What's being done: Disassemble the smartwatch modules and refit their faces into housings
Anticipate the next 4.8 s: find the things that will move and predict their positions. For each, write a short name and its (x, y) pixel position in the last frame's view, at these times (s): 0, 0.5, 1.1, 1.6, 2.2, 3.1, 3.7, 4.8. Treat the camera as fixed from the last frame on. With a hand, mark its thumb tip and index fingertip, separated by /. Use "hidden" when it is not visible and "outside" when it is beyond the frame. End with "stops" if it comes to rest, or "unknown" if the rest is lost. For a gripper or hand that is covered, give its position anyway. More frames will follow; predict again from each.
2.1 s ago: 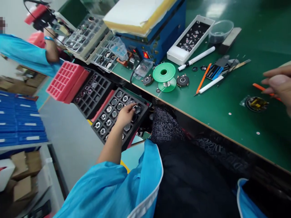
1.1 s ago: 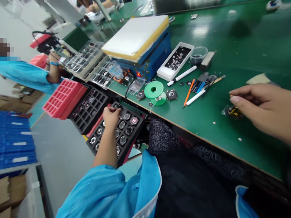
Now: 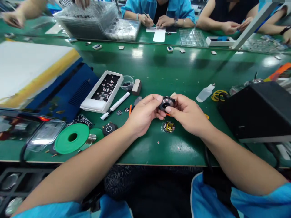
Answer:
round black watch case with silver face: (167, 104) (167, 103) (169, 103) (169, 103) (168, 105) (167, 105) (168, 103) (162, 100)
left hand: (168, 96)/(163, 101) (173, 102)/(165, 102) (173, 102)/(165, 103) (173, 105)/(166, 103) (168, 107)/(165, 104) (165, 103)/(164, 103) (172, 106)/(165, 103) (165, 100)/(160, 100)
right hand: (164, 109)/(168, 107) (160, 109)/(167, 106) (161, 110)/(166, 106) (164, 109)/(166, 107) (167, 110)/(169, 111) (163, 111)/(166, 108) (163, 109)/(166, 108) (168, 124)/(168, 128)

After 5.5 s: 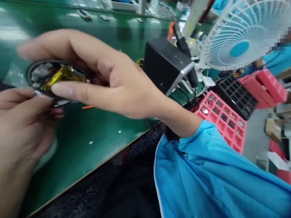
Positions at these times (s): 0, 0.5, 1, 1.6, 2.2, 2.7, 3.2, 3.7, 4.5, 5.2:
round black watch case with silver face: hidden hidden (71, 102) (97, 146) (93, 153) (79, 106) (78, 100) (77, 98) (76, 98) (68, 96)
round watch module with yellow tape: (58, 78) (196, 110) (205, 115) (219, 122) hidden hidden hidden hidden hidden hidden
right hand: (61, 71)/(43, 50) (192, 111)/(189, 105) (222, 105)/(225, 109) (164, 111)/(162, 110) (152, 118)/(148, 113) (93, 103)/(89, 100) (85, 99)/(82, 101) (82, 98)/(85, 102) (81, 99)/(85, 101) (75, 113)/(88, 109)

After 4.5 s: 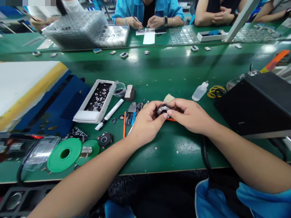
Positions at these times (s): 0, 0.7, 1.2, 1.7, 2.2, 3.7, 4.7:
left hand: (171, 115)/(167, 107) (167, 104)/(163, 99) (169, 104)/(163, 101) (170, 103)/(164, 101) (170, 104)/(164, 98) (168, 106)/(161, 106) (165, 106)/(160, 105)
right hand: (167, 113)/(165, 113) (162, 123)/(165, 120) (161, 125)/(166, 122) (161, 126)/(166, 122) (161, 117)/(171, 117) (242, 135)/(254, 142) outside/(290, 135)

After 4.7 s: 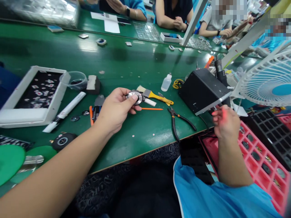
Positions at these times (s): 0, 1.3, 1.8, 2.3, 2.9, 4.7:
round black watch case with silver face: (135, 97) (129, 92) (127, 92) (123, 91) stops
black hot air gun: (221, 76) hidden hidden (152, 91) (145, 95) (157, 96)
left hand: (137, 96)/(132, 95) (134, 90)/(127, 90) (131, 90)/(126, 91) (128, 91)/(122, 92) stops

